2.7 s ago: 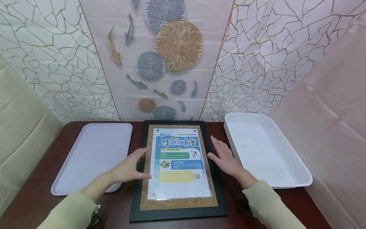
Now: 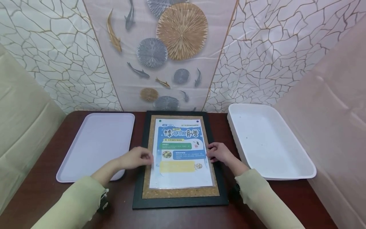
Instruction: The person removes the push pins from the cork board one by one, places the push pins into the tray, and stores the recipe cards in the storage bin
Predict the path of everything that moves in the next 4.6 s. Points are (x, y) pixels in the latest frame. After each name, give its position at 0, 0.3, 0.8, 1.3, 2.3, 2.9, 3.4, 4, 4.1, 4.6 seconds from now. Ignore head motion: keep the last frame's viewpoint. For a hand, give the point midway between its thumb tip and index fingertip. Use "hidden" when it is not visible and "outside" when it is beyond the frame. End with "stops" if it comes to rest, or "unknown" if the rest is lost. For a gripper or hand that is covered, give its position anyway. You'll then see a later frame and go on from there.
pink push pin: (152, 160) (140, 141) (117, 131) (115, 133) hidden (117, 134) stops
left hand: (157, 162) (144, 142) (122, 131) (118, 132) (137, 117) (162, 118) (164, 120) (166, 122) (165, 122) (156, 123)

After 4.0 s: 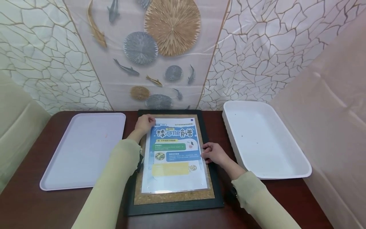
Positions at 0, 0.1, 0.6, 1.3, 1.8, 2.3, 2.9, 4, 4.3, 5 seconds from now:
green push pin: (154, 121) (153, 121) (146, 123) (140, 129) (133, 132) (122, 136) (107, 140) (103, 145) stops
left hand: (158, 121) (157, 121) (148, 123) (143, 128) (136, 132) (128, 135) (112, 140) (107, 145) (107, 145) (110, 133)

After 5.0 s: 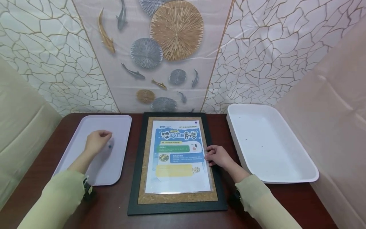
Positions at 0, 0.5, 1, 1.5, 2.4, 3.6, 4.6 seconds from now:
purple push pin: (196, 123) (196, 123) (196, 123) (196, 122) (195, 123) (178, 124) (156, 131)
left hand: (116, 133) (167, 112) (191, 118) (199, 122) (198, 123) (182, 124) (160, 130)

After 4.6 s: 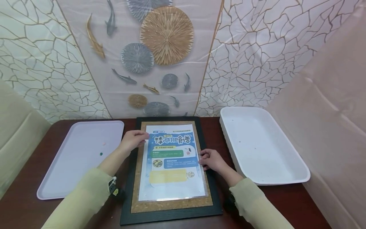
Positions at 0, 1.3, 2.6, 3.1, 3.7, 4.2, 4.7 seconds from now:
purple push pin: (149, 135) (116, 150) (106, 156) (107, 156) (105, 156) (101, 157) (97, 158)
laminated recipe card: (172, 160) (171, 160) (204, 143) (237, 138) (281, 133) (264, 143) (261, 145)
left hand: (153, 135) (121, 149) (112, 154) (113, 154) (112, 154) (108, 155) (104, 156)
right hand: (203, 156) (203, 156) (235, 143) unknown

